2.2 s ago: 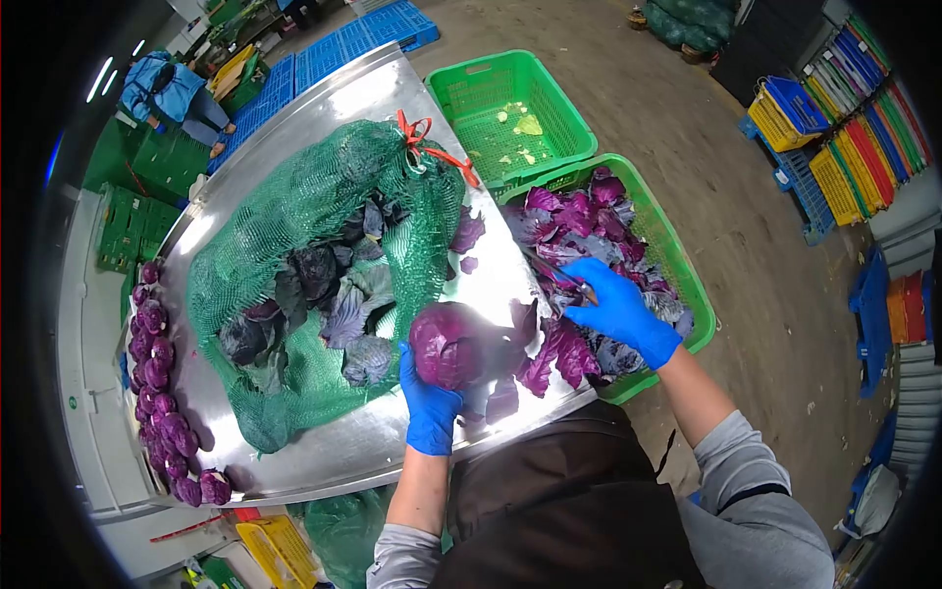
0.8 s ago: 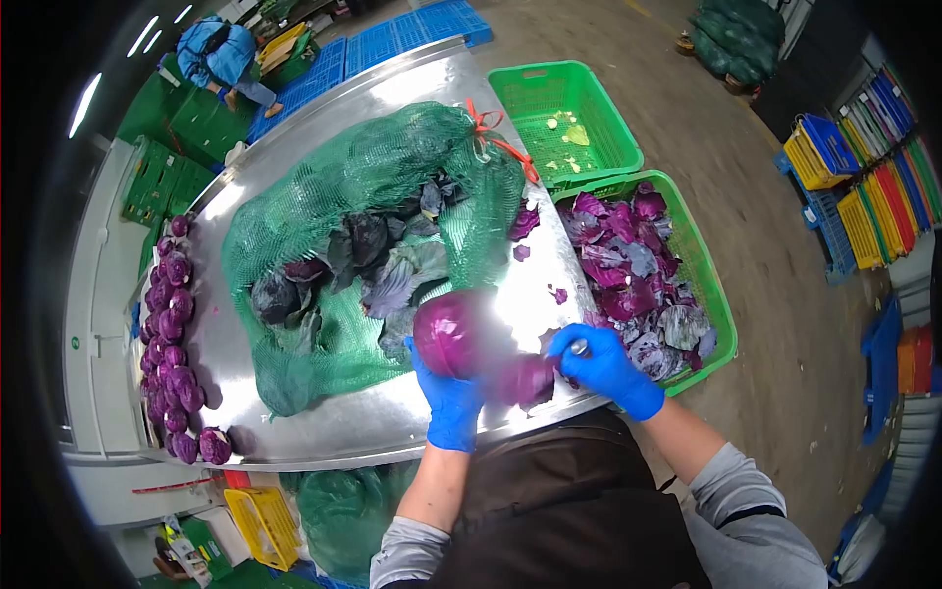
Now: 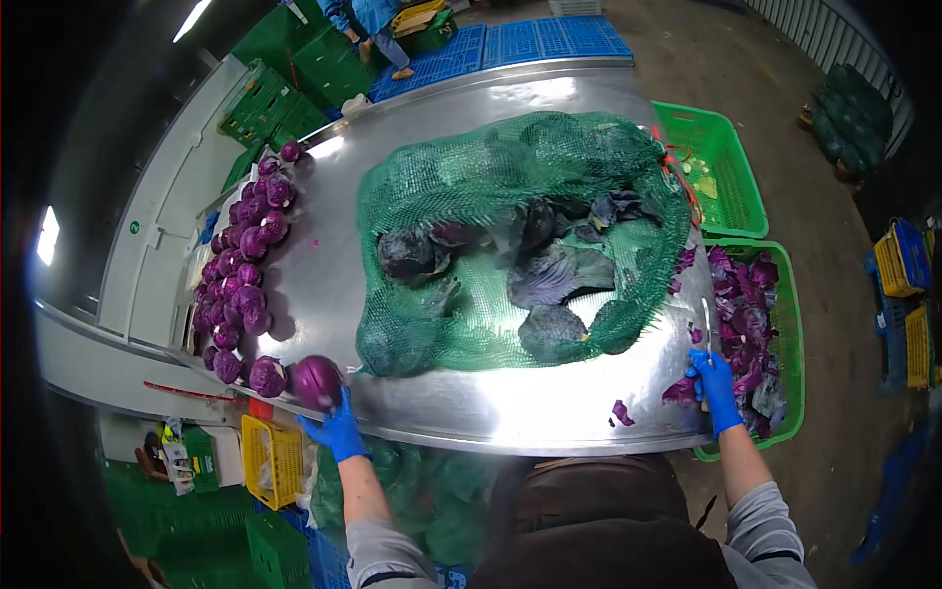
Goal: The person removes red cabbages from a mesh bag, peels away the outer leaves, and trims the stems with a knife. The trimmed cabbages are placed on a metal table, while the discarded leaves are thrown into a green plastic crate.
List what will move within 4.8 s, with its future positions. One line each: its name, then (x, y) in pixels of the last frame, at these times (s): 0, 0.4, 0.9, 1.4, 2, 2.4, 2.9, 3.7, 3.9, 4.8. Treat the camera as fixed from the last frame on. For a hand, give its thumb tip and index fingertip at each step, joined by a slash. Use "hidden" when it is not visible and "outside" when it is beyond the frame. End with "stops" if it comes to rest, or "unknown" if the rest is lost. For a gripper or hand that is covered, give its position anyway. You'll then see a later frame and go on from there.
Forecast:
knife: (706, 336) (710, 338) (734, 321) (668, 366) (685, 358) (707, 347) (701, 397) (703, 364) (699, 369) (737, 343)
red cabbage: (315, 381) (260, 318) hidden hidden hidden hidden hidden hidden hidden hidden
red cabbage: (395, 342) (411, 322) (441, 294) (451, 280) (575, 266) (685, 365) (689, 358) (685, 360) (678, 363) (677, 381)
long grey-green cabbage leaf: hidden hidden hidden hidden (636, 178) (635, 293) (634, 293) (628, 291) (622, 293) (762, 303)
left hand: (297, 410)/(314, 389) (371, 347)/(375, 348) (331, 363)/(324, 356) (438, 323)/(413, 278) (557, 290)/(522, 248) (680, 391)/(660, 338) (692, 379)/(661, 325) (699, 359)/(655, 322) (681, 360)/(648, 327) (666, 377)/(649, 342)
right hand: (694, 359)/(691, 356) (696, 359)/(693, 359) (722, 340)/(721, 340) (666, 390)/(665, 384) (665, 370)/(682, 329) (696, 369)/(697, 358) (698, 407)/(701, 402) (700, 387)/(702, 383) (701, 392)/(704, 364) (736, 357)/(734, 341)

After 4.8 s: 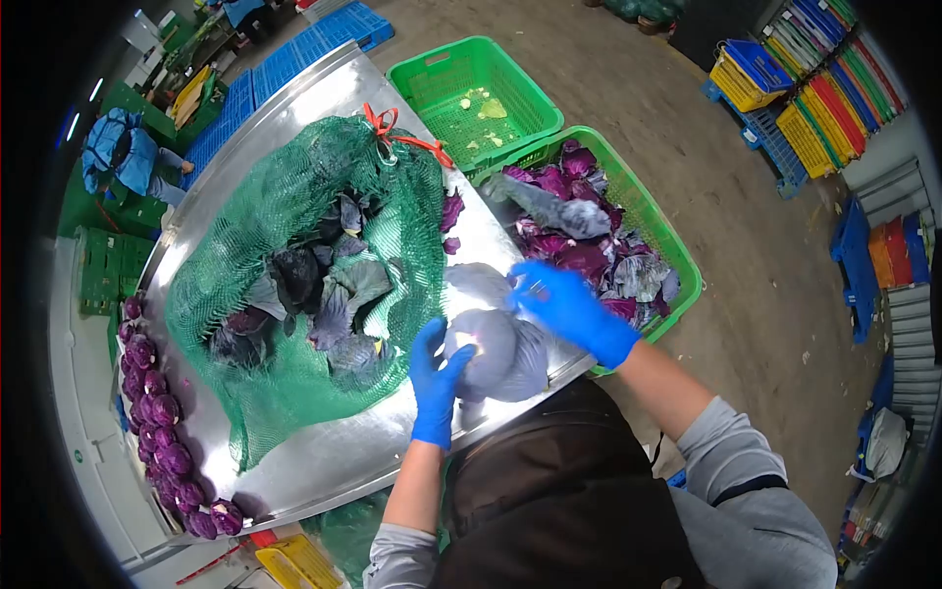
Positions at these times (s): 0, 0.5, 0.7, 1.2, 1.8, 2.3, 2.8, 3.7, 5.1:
knife: (518, 283) (494, 310) (485, 319) (507, 291) (518, 301) (503, 306) (536, 271) hidden (482, 268)
red cabbage: (483, 349) (482, 347) (483, 350) (490, 350) (489, 325) (498, 338) (508, 349) (492, 358) (441, 336)
left hand: (469, 351)/(438, 324) (509, 350)/(452, 313) (504, 341)/(460, 310) (519, 358)/(460, 324) (491, 353)/(444, 312) (531, 336)/(483, 290) (527, 357)/(484, 311) (507, 383)/(457, 332) (434, 344)/(440, 309)
right hand: (521, 301)/(518, 280) (493, 330)/(506, 295) (508, 340)/(517, 294) (510, 301)/(511, 292) (507, 329)/(504, 290) (521, 325)/(530, 286) (533, 291)/(534, 291) (501, 339)/(501, 320) (486, 328)/(472, 295)

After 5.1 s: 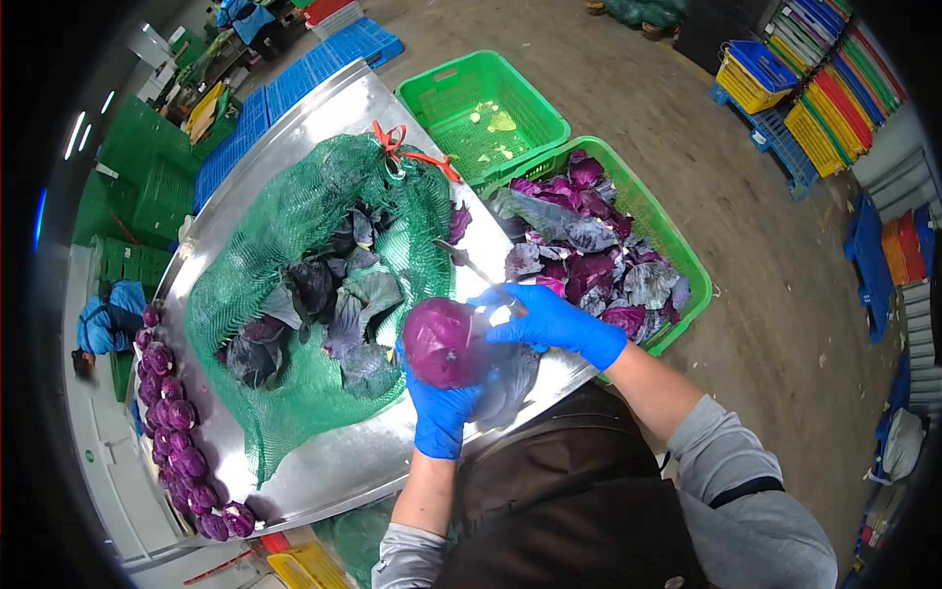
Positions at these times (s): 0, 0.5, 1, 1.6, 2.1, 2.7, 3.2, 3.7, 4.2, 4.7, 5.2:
knife: (483, 277) (490, 303) (498, 331) (532, 304) (534, 296) (446, 264) (402, 249) (389, 266) (453, 261) (375, 358) (501, 312)
red cabbage: (446, 343) (446, 351) (452, 344) (470, 326) (457, 355) (354, 342) (399, 316) (376, 341) (358, 374) (382, 431) (217, 472)
green mesh bag: (318, 294) (318, 294) (318, 294) (318, 294) (318, 294) (314, 288) (316, 276) (313, 285) (319, 288) stops
grey-purple cabbage leaves: (503, 383) (503, 383) (503, 383) (503, 383) (503, 383) (503, 383) (503, 383) (503, 383) (503, 383) (503, 383) (552, 267)
left hand: (438, 350)/(445, 317) (497, 381)/(461, 332) (435, 349)/(451, 320) (460, 355)/(447, 311) (462, 412)/(430, 330) (367, 364)/(324, 320) (418, 339)/(379, 290) (380, 368)/(351, 330) (359, 424)/(324, 345) (345, 459)/(355, 408) (225, 466)/(223, 443)
right hand: (486, 334)/(474, 303) (489, 350)/(486, 320) (496, 374)/(496, 360) (507, 353)/(501, 303) (519, 326)/(507, 305) (432, 288)/(434, 275) (412, 280)/(423, 276) (398, 303)/(412, 293) (428, 288)/(444, 256) (397, 381)/(405, 369) (512, 321)/(511, 308)

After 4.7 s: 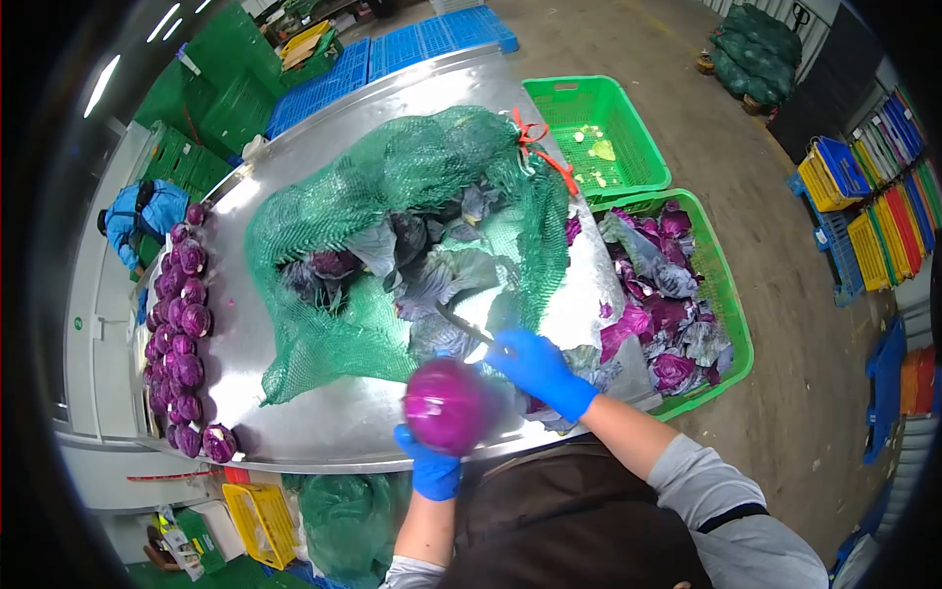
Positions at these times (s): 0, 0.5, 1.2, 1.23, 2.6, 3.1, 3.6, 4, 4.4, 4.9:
knife: (471, 330) (590, 325) (591, 326) (591, 326) (610, 357) (598, 341) (690, 286) (580, 328) (642, 292) (638, 331)
red cabbage: (447, 405) (230, 393) hidden hidden hidden hidden hidden hidden hidden hidden
red cabbage: hidden hidden hidden hidden (574, 342) (578, 347) (584, 360) (583, 349) (577, 359) (602, 351)
grey-purple cabbage leaves: (559, 398) (646, 298) (677, 303) (677, 303) (677, 303) (677, 303) hidden hidden hidden hidden
left hand: (398, 424)/(422, 374) (242, 390)/(247, 365) (371, 206)/(343, 188) (369, 211)/(342, 192) (577, 363)/(550, 307) (583, 368)/(552, 310) (590, 363)/(567, 314) (612, 362)/(575, 311) (592, 387)/(546, 322) (612, 378)/(577, 318)
right hand: (488, 359)/(496, 350) (599, 337)/(600, 324) (590, 343)/(596, 343) (590, 343)/(596, 343) (611, 373)/(615, 368) (598, 356)/(599, 327) (674, 309)/(682, 291) (599, 345)/(599, 314) (640, 305)/(643, 298) (627, 337)/(632, 351)

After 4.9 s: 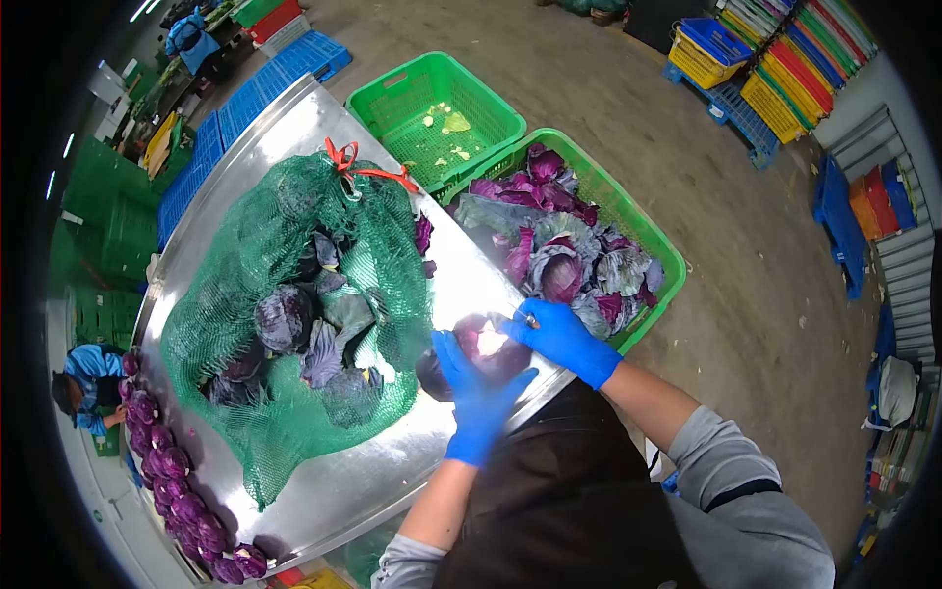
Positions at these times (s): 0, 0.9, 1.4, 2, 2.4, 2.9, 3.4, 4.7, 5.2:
knife: (518, 314) (553, 252) (465, 323) hidden hidden hidden hidden (533, 247) (498, 277)
red cabbage: (487, 350) (469, 369) (469, 340) (481, 343) (469, 366) (467, 366) (457, 352) (422, 374) (415, 378)
left hand: (512, 370)/(446, 331) (497, 395)/(444, 341) (507, 344)/(459, 311) (508, 380)/(445, 330) (506, 405)/(432, 346) (495, 402)/(431, 346) (474, 390)/(419, 333) (406, 401)/(395, 358) (430, 440)/(358, 339)
right hand: (506, 326)/(522, 334) (533, 272)/(538, 256) (495, 338)/(499, 294) (484, 311)/(490, 307) (484, 313)/(488, 285) (498, 301)/(502, 283) (537, 323)/(533, 300) (516, 272)/(523, 232) (470, 321)/(464, 320)

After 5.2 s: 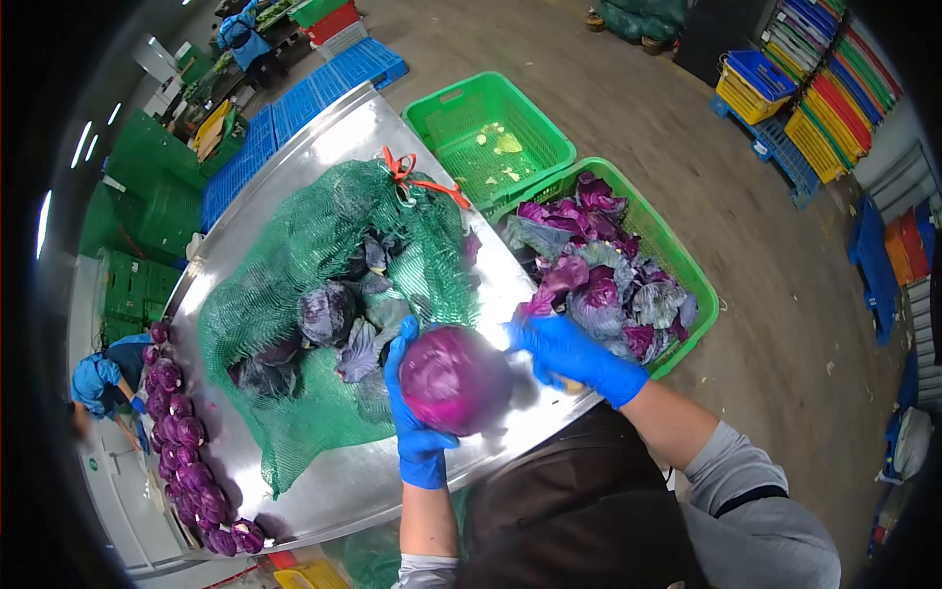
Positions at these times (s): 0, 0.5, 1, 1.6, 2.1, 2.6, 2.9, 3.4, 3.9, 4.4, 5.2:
knife: (539, 297) (495, 327) (540, 326) (510, 354) (590, 288) (587, 271) (585, 261) (582, 244) (513, 277) (550, 305) (538, 335)
red cabbage: (452, 380) (445, 374) (516, 363) (517, 376) (513, 372) (527, 360) (507, 366) (473, 382) (452, 432) (293, 480) hidden
purple cabbage leaf: hidden hidden hidden hidden hidden hidden (542, 351) (552, 311) (544, 318) (569, 279) hidden
left hand: (458, 438)/(403, 338) (422, 417)/(433, 359) (546, 383)/(500, 341) (549, 393)/(498, 355) (554, 394)/(480, 350) (558, 377)/(490, 341) (526, 377)/(468, 352) (447, 388)/(464, 351) (506, 431)/(491, 391) (292, 487)/(285, 464) (331, 295)/(322, 305)
right hand: (510, 334)/(504, 333) (482, 382)/(472, 315) (531, 353)/(530, 316) (542, 376)/(538, 356) (568, 298)/(588, 275) (536, 361)/(536, 332) (551, 346)/(535, 310) (585, 264)/(576, 234) (534, 318)/(529, 291) (541, 336)/(533, 335) (542, 355)/(539, 345)

